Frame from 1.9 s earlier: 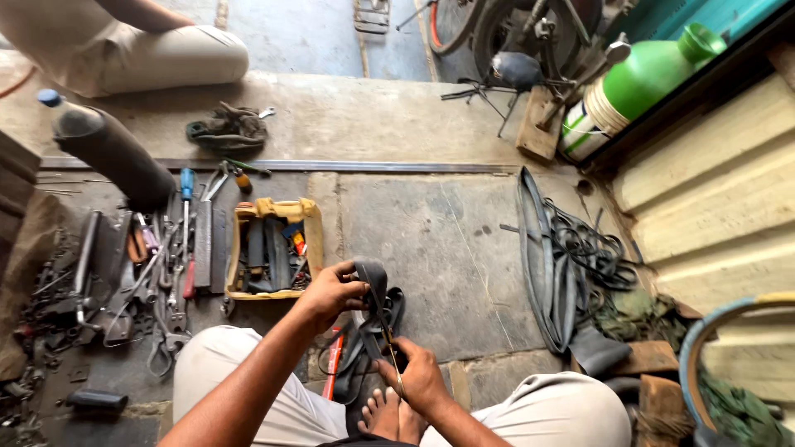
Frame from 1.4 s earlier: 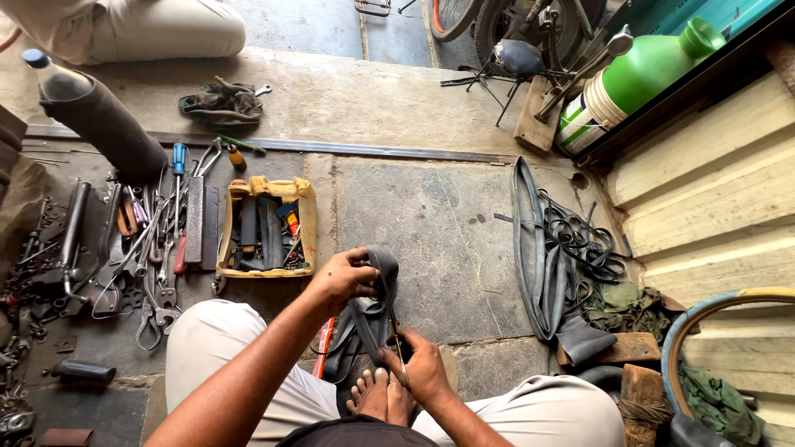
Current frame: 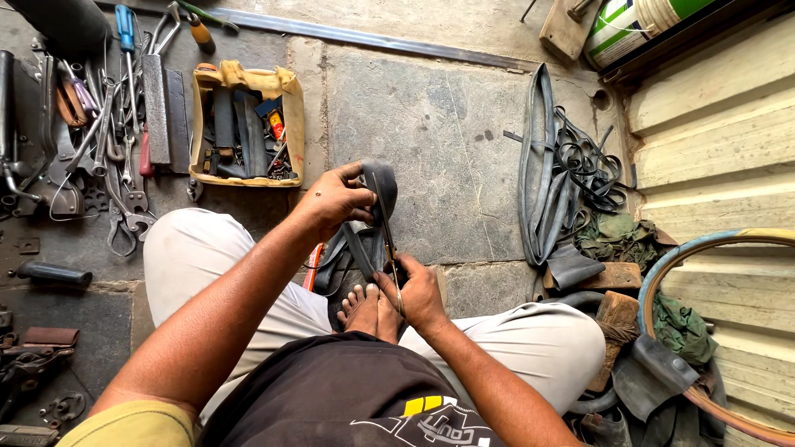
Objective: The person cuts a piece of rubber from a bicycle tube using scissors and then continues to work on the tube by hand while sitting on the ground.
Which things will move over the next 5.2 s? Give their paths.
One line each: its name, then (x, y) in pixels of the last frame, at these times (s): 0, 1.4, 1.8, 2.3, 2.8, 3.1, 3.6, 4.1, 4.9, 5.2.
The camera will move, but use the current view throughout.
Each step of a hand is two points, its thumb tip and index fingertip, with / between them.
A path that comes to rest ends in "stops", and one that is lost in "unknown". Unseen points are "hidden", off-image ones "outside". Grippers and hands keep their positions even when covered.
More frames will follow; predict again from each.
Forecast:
left hand: (373, 198)/(382, 173) (372, 197)/(381, 182) (373, 202)/(383, 191) (379, 211)/(387, 195) (378, 210)/(385, 192) (375, 212)/(383, 191) (377, 214)/(384, 193) (373, 207)/(377, 194) (376, 211)/(376, 212) (368, 201)/(370, 202)

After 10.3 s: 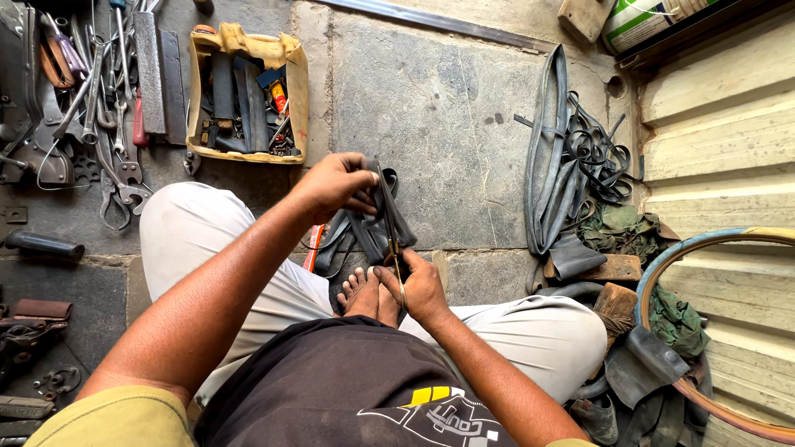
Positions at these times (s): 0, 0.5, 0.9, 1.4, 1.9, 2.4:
metal scissors with brass handles: (394, 246) (394, 246) (396, 246) (443, 218) (481, 200) (478, 222)
left hand: (374, 175)/(375, 179) (370, 172)/(372, 177) (377, 187)/(375, 192) (351, 163)/(353, 169) (345, 203)/(344, 185) (338, 204)/(339, 199)
right hand: (376, 271)/(389, 265) (379, 271)/(390, 264) (379, 270)/(392, 262) (417, 238)/(429, 243) (463, 223)/(489, 222) (470, 243)/(493, 232)

